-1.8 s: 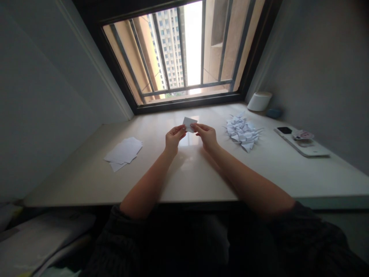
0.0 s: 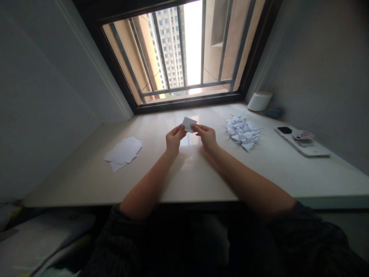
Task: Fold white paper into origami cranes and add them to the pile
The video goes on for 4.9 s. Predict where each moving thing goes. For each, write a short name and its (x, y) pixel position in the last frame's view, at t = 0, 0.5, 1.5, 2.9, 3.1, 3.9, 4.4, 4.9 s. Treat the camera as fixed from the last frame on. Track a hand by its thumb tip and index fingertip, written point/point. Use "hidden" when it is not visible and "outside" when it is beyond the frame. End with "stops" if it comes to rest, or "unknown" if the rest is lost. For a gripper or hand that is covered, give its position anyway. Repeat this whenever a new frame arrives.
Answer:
left hand: (184, 126)/(184, 124) (185, 126)/(184, 124) (187, 128)/(179, 121) (188, 129)/(182, 123) (187, 129)/(182, 123) (178, 123)/(184, 127) (190, 130)/(189, 132) (191, 130)/(192, 133)

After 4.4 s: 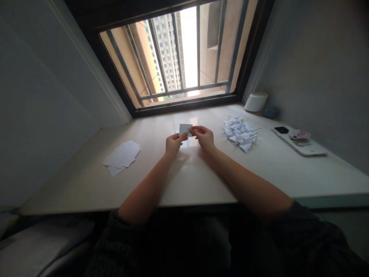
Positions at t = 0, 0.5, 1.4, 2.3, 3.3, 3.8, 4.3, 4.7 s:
left hand: (188, 133)/(187, 135) (188, 133)/(190, 135) (186, 131)/(188, 135) (188, 131)/(189, 135) (187, 134)/(187, 130) (193, 137)/(190, 130) (183, 129)/(184, 130) (183, 129)/(183, 126)
right hand: (189, 129)/(192, 129) (192, 127)/(195, 125) (191, 127)/(190, 133) (193, 127)/(192, 134) (191, 131)/(189, 130) (195, 134)/(189, 130) (186, 134)/(183, 129) (185, 132)/(185, 129)

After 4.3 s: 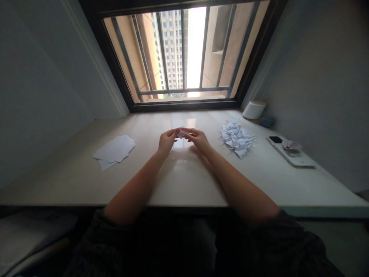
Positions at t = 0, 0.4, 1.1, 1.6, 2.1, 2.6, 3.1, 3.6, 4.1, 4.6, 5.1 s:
left hand: (180, 129)/(182, 130) (181, 129)/(181, 126) (179, 128)/(177, 129) (177, 128)/(175, 129) (177, 128)/(174, 130) (179, 129)/(174, 128) (181, 130)/(173, 128) (178, 130)/(176, 128) (181, 132)/(179, 127) (182, 132)/(182, 135) (182, 131)/(182, 134)

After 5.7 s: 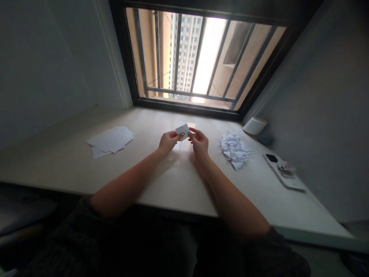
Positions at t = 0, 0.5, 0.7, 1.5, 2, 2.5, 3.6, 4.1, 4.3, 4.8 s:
left hand: (185, 133)/(184, 136) (181, 130)/(181, 133) (181, 129)/(181, 133) (185, 133)/(183, 129) (183, 130)/(182, 130) (183, 131)/(182, 126) (182, 130)/(178, 130) (182, 131)/(174, 125) (184, 133)/(174, 124) (181, 130)/(179, 127)

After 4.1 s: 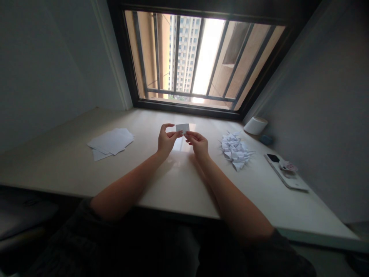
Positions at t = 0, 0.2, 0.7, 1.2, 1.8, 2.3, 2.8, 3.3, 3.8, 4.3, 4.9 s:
partly folded white origami paper: (182, 129) (182, 128) (183, 129) (186, 130) (180, 129) (181, 140) (186, 132) (185, 132) (187, 133) (186, 130) (187, 130)
left hand: (183, 132)/(174, 126) (184, 134)/(174, 125) (181, 131)/(179, 128) (185, 133)/(183, 130) (177, 129)/(174, 125) (181, 137)/(183, 130) (180, 132)/(183, 129) (181, 131)/(183, 130) (183, 131)/(183, 131) (182, 130)/(181, 128) (182, 130)/(180, 128)

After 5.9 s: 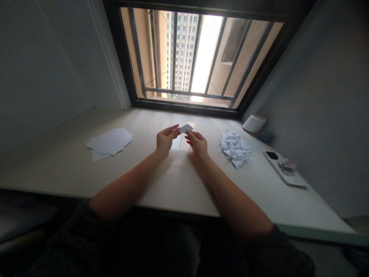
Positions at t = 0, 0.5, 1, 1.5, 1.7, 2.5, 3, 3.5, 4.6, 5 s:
partly folded white origami paper: (186, 129) (185, 128) (186, 128) (185, 129) (185, 129) (188, 130) (186, 129) (186, 129) (191, 135) (191, 135)
left hand: (181, 129)/(178, 125) (183, 131)/(179, 125) (183, 131)/(180, 127) (184, 132)/(181, 129) (184, 134)/(182, 129) (186, 134)/(185, 130) (185, 133)/(183, 129) (184, 132)/(183, 128) (188, 136)/(186, 138) (189, 137)/(186, 137)

